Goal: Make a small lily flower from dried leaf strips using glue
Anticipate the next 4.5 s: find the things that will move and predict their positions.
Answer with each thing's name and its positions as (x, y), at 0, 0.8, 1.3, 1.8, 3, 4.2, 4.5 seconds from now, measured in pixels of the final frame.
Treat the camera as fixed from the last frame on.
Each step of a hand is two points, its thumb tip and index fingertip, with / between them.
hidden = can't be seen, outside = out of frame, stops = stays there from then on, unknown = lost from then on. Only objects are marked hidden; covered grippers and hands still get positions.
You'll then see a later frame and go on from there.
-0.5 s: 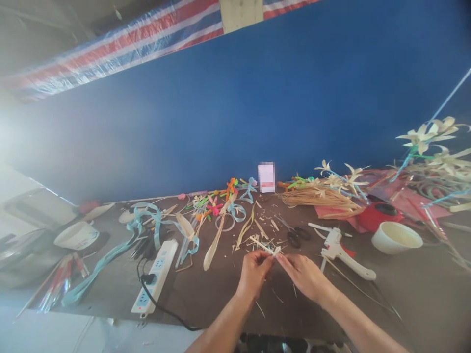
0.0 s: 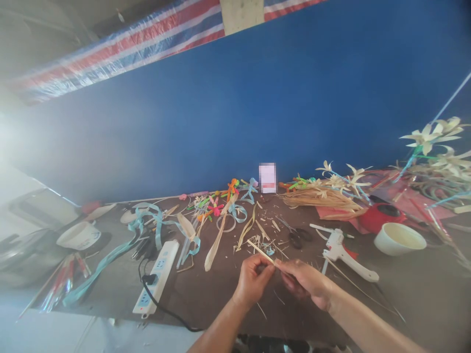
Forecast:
long straight dried leaf strip: (263, 254) (272, 235) (261, 257) (286, 212) (300, 212) stops
small pale leaf petal: (276, 251) (273, 250) (269, 250) (265, 249) (260, 214) (252, 215) (254, 214)
left hand: (274, 267)/(275, 271) (269, 257)/(269, 262) (275, 270)/(276, 273) (262, 256)/(263, 259) (261, 220)/(262, 221) (251, 221)/(254, 221) (253, 221)/(256, 220)
right hand: (278, 259)/(291, 286) (292, 237)/(295, 260) (278, 264)/(291, 291) (296, 219)/(302, 232) (269, 215)/(269, 215) (257, 207)/(255, 206) (268, 209)/(268, 208)

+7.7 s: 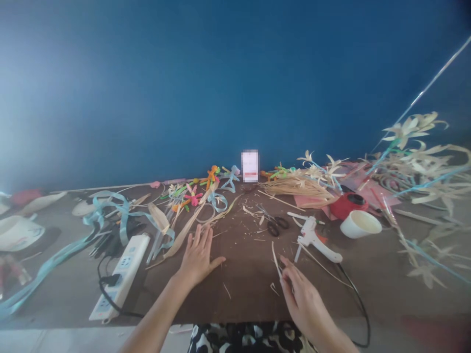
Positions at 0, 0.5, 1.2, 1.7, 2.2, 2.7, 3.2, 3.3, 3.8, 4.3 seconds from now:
small pale leaf petal: hidden hidden hidden hidden hidden (253, 239) (254, 248) (251, 248) (260, 223) (247, 228)
narrow curved dried leaf strip: (276, 260) (291, 246) hidden hidden (341, 247) stops
left hand: (225, 257)/(215, 229) (300, 323)/(289, 265) (230, 260)/(233, 243) (238, 269)/(230, 237) (246, 242)/(250, 238) (252, 247)/(252, 249) (254, 255)/(254, 256) (252, 255)/(252, 256) (213, 234)/(216, 232) (227, 218)/(224, 217)
right hand: (283, 285)/(277, 279) (297, 262)/(299, 268) (321, 235)/(324, 235) (298, 220)/(296, 221) (252, 241)/(255, 247) (251, 242)/(254, 247) (254, 237)/(257, 248) (253, 238)/(255, 250) (263, 220)/(260, 218) (248, 246)/(243, 246)

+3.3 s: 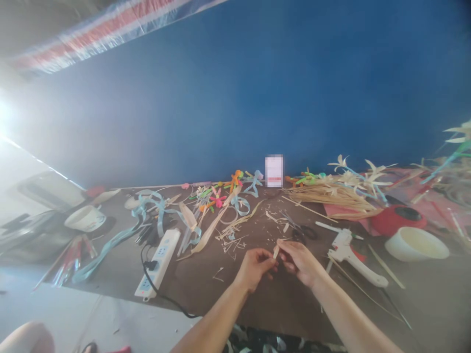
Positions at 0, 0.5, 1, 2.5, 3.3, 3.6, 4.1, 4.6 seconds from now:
small pale leaf petal: (276, 252) (285, 229) (272, 233) stops
yellow-green dried leaf strip: (243, 219) (243, 219) (254, 210) (260, 242) (273, 243) (276, 245) stops
left hand: (277, 260)/(277, 261) (238, 234)/(241, 233) (251, 220)/(248, 219) (263, 245)/(261, 247) (275, 263)/(273, 258) (275, 267)/(274, 261) stops
right hand: (278, 243)/(280, 255) (289, 226)/(285, 223) (273, 250)/(267, 250) (272, 269)/(277, 273) (281, 265)/(282, 269) (281, 267)/(283, 271) (282, 269)/(284, 274) (282, 275)/(284, 277)

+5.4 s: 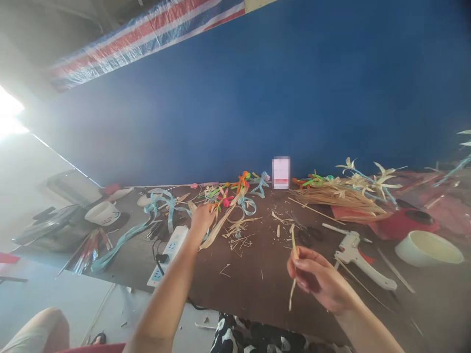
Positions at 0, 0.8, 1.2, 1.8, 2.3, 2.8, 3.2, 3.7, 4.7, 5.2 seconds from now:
black scissors: (308, 233) (308, 233) (308, 233) (308, 233) (306, 232) (321, 256) (309, 293) (303, 298) (303, 295) (308, 267)
yellow-green dried leaf strip: (295, 261) (272, 249) (271, 252) (284, 259) (277, 272) (269, 266) (268, 273) (262, 286) (256, 257) (264, 247)
right hand: (296, 260)/(301, 265) (283, 259)/(286, 265) (285, 264)/(283, 272) (293, 262)/(289, 266) (310, 236)/(315, 233) (317, 252)/(317, 256) (309, 298)/(312, 304) (301, 297)/(306, 308) (301, 290)/(303, 307) (312, 220)/(314, 215)

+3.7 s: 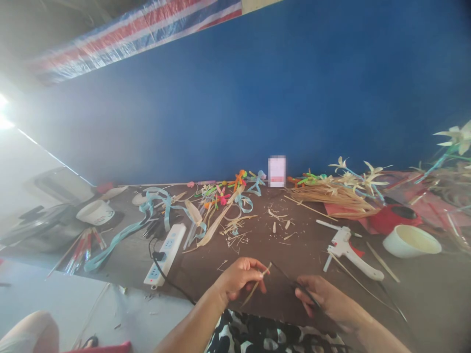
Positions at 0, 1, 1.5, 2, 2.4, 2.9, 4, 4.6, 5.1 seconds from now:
black scissors: (298, 287) (296, 282) (301, 256) (305, 234) (308, 218) stops
yellow-green dried leaf strip: (259, 279) (253, 251) (261, 241) (260, 241) (268, 241) (272, 246) (282, 254) (287, 251) (287, 247)
left hand: (262, 271)/(266, 270) (248, 247)/(249, 248) (261, 236)/(266, 238) (263, 238)/(266, 234) (267, 240)/(269, 236) (272, 251)/(273, 256) (279, 258)/(283, 264) (282, 260)/(287, 267) (283, 260)/(285, 265)
right hand: (296, 288)/(301, 298) (296, 281)/(298, 297) (306, 217)/(308, 212) (310, 209)/(316, 213) (276, 245)/(272, 244) (281, 247)/(276, 250) (281, 256)/(278, 259) stops

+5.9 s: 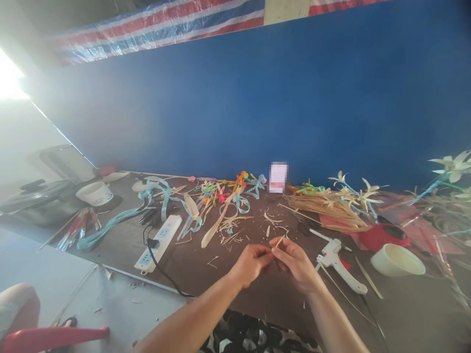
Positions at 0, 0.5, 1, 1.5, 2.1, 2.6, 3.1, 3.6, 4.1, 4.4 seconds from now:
left hand: (275, 254)/(276, 263) (277, 257)/(277, 264) (275, 254)/(276, 260) (272, 256)/(276, 256) (274, 259)/(274, 263) (273, 254)/(274, 260) (273, 257)/(273, 260) (270, 260)/(265, 260) (275, 258)/(274, 255) (266, 234)/(274, 248)
right hand: (274, 249)/(273, 249) (275, 248)/(278, 259) (278, 250)/(274, 249) (275, 246)/(278, 255) (274, 247)/(273, 256) (275, 247)/(269, 248) (276, 243)/(280, 254) (275, 243)/(280, 254) (273, 240)/(276, 251) (271, 241)/(274, 253)

